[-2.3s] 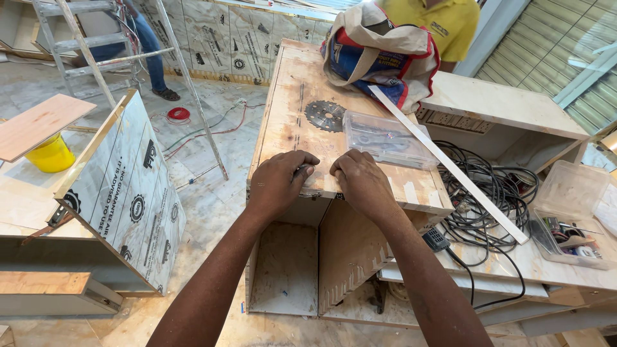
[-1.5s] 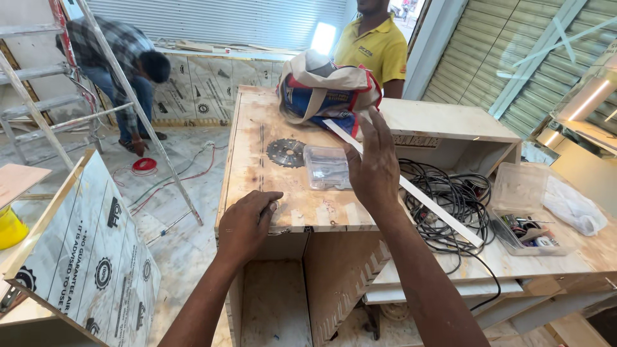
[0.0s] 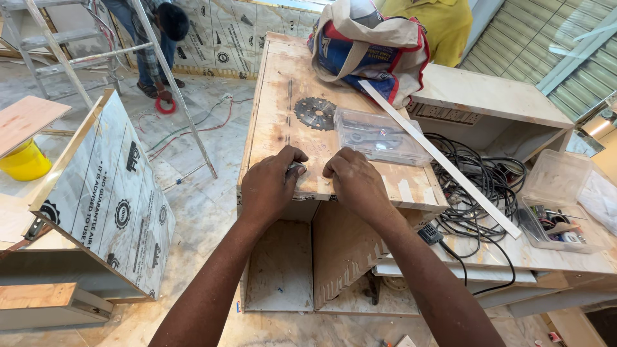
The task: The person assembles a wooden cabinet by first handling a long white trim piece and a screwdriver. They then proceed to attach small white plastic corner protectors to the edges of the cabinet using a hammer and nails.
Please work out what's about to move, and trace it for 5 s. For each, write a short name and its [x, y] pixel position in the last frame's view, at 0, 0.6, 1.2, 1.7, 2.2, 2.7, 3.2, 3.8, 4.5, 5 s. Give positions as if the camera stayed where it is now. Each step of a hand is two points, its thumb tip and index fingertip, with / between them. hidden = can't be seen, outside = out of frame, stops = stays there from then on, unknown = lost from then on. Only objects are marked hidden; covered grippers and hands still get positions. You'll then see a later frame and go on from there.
crumpled masking tape wad: [292, 171] [295, 169] hidden hidden hidden hidden [317, 222] [297, 253] [304, 260] [306, 224]
masking tape piece: hidden hidden [323, 190] [323, 199] [323, 206] [320, 201] hidden hidden hidden hidden
left hand: [302, 169]/[299, 158] [302, 170]/[300, 160] [311, 173]/[309, 165] [313, 172]/[305, 172] [310, 173]/[313, 169] [308, 196]/[311, 190] [314, 216]/[321, 222] [292, 254]/[298, 245] [300, 267]/[303, 258] [314, 174]/[322, 161]
right hand: [338, 173]/[331, 173] [324, 179]/[329, 177] [322, 191]/[325, 173] [327, 205]/[326, 199] [330, 225]/[324, 211] [322, 222]/[319, 212] [314, 243]/[313, 238] [305, 243]/[303, 242] [303, 253]/[299, 241] [395, 185]/[380, 165]

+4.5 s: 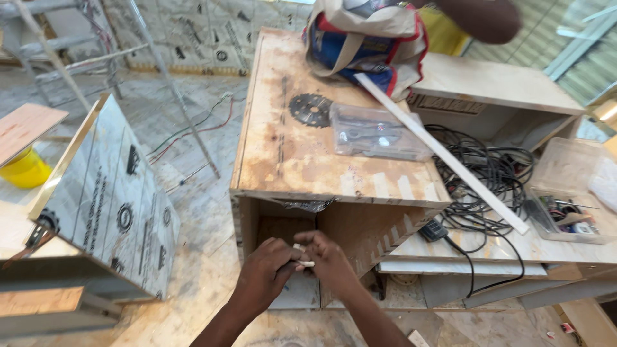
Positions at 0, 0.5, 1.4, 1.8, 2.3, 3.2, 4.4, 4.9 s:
crumpled masking tape wad: [303, 258] [303, 222] [304, 148] [312, 156] [315, 161] [316, 158] hidden hidden
left hand: [298, 266]/[301, 257] [309, 170]/[317, 157] [306, 151]/[306, 141] [318, 159]/[318, 152] [321, 162]/[319, 154] [322, 160]/[320, 152] [321, 160]/[319, 153] [317, 170]/[329, 165]
right hand: [303, 251]/[298, 239] [393, 180]/[376, 159] [429, 140]/[412, 129] [364, 174]/[355, 176] [359, 178]/[353, 181] [379, 163]/[365, 161] [355, 180]/[359, 175] [346, 186]/[348, 181]

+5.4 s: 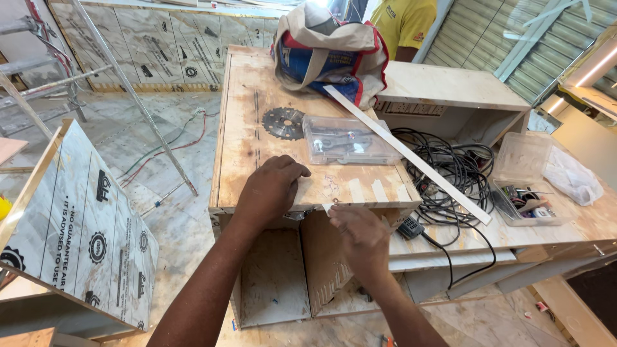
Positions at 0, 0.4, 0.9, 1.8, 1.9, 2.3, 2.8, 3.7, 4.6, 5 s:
crumpled masking tape wad: hidden hidden hidden [342, 191] [349, 189] [339, 175] [337, 169] [338, 172] [340, 176] [356, 184]
masking tape piece: [328, 207] [327, 220] [279, 305] hidden hidden hidden hidden hidden hidden hidden
masking tape piece: [357, 191] [357, 191] [357, 191] hidden hidden hidden hidden [371, 191] [360, 219] [337, 251]
left hand: [295, 181]/[304, 175] [292, 183]/[302, 173] [296, 183]/[308, 170] [341, 197]/[351, 176] [346, 193]/[350, 179] [348, 174]/[344, 164] [342, 172]/[338, 164] [347, 174]/[340, 169] [342, 178]/[343, 169] [357, 190]/[363, 176]
right hand: [335, 217]/[333, 213] [338, 245]/[327, 235] [294, 306]/[297, 300] [351, 172]/[351, 146] [363, 165]/[362, 149] [368, 181]/[362, 178] [374, 183]/[366, 179] [365, 188]/[368, 178] [369, 229]/[364, 227] [349, 227]/[347, 219]

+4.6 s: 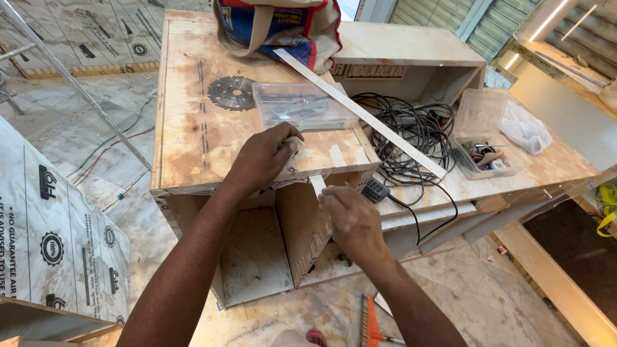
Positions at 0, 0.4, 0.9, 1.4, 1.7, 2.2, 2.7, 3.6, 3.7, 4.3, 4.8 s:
crumpled masking tape wad: [294, 144] [309, 149] [265, 250] [264, 258] [271, 261] [275, 261] [289, 257] hidden hidden [313, 145] [315, 147]
masking tape piece: [317, 186] [299, 221] [281, 256] [279, 254] hidden hidden hidden hidden hidden hidden hidden
masking tape piece: [336, 155] [336, 155] [336, 155] [336, 155] [336, 155] [336, 155] [336, 155] [336, 155] [336, 155] [340, 158] [343, 166]
left hand: [295, 146]/[296, 136] [310, 156]/[316, 141] [257, 245]/[265, 241] [263, 257]/[269, 256] [266, 260]/[266, 254] [272, 262]/[277, 253] [278, 257]/[291, 256] [318, 156]/[314, 142] [312, 155]/[311, 138] [309, 150]/[311, 137] [324, 165]/[329, 160]
right hand: [328, 196]/[322, 194] [313, 197]/[310, 189] [295, 258]/[295, 257] [287, 252]/[288, 250] [284, 259]/[284, 257] [286, 263]/[284, 254] [285, 263]/[296, 253] [348, 148]/[344, 151] [348, 145]/[344, 148] [342, 146]/[344, 142] [356, 155]/[359, 158]

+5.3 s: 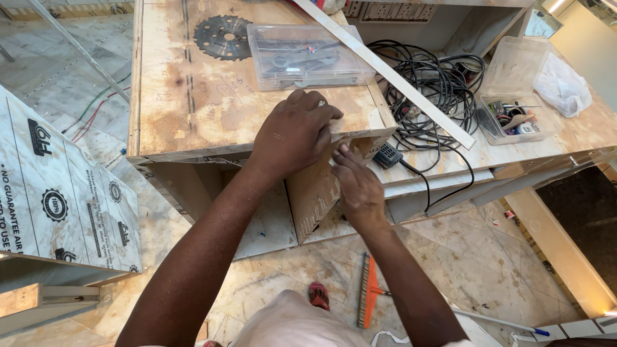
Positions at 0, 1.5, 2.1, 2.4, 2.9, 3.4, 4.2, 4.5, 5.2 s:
long white trim strip: [377, 66] [377, 66] [377, 66] [380, 57] [372, 73] [353, 283] stops
crumpled masking tape wad: [323, 104] [319, 109] [323, 114] [312, 92] [318, 100] [320, 105] hidden hidden [344, 115]
masking tape piece: [338, 154] [349, 100] hidden hidden hidden hidden hidden hidden hidden
left hand: [327, 133]/[334, 117] [317, 108]/[328, 96] [320, 118]/[335, 98] [309, 97]/[313, 89] [317, 109]/[325, 93] [317, 110]/[319, 100] [309, 120]/[311, 125] [311, 119]/[307, 124] [357, 136]/[348, 113]
right hand: [342, 167]/[337, 166] [378, 88]/[375, 90] [315, 89]/[311, 84] [386, 75]/[379, 70] [381, 113]/[381, 108] [379, 116]/[379, 111] unknown

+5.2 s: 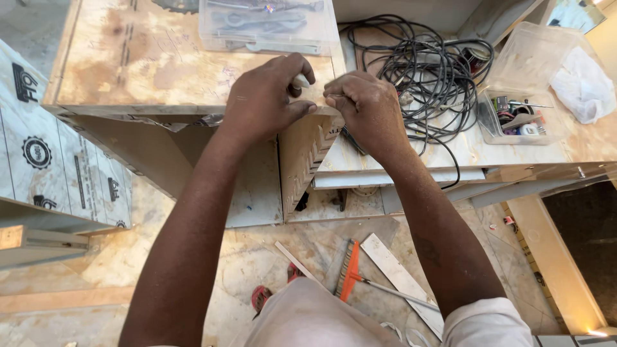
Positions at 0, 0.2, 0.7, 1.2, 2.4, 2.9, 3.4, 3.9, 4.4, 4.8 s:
crumpled masking tape wad: [301, 81] [303, 83] [312, 83] [320, 84] [311, 82] [310, 83] [310, 81] [307, 82] stops
masking tape piece: hidden hidden [339, 111] [333, 94] [330, 104] [330, 104] [331, 107] [353, 95] [352, 101] [355, 127]
left hand: [315, 105]/[305, 78] [315, 105]/[305, 81] [331, 99]/[313, 78] [325, 90]/[324, 81] [324, 88]/[319, 85] [324, 89]/[320, 85] [323, 88]/[318, 85] [320, 90]/[316, 86] [323, 88]/[317, 82] [323, 85]/[316, 83]
right hand: [327, 98]/[330, 98] [332, 101]/[333, 96] [334, 124]/[340, 111] [329, 111]/[332, 104] [325, 114]/[333, 116] [326, 114]/[333, 115] [331, 115]/[339, 107] [360, 99]/[353, 81] [356, 98]/[356, 97] [371, 128]/[371, 128]

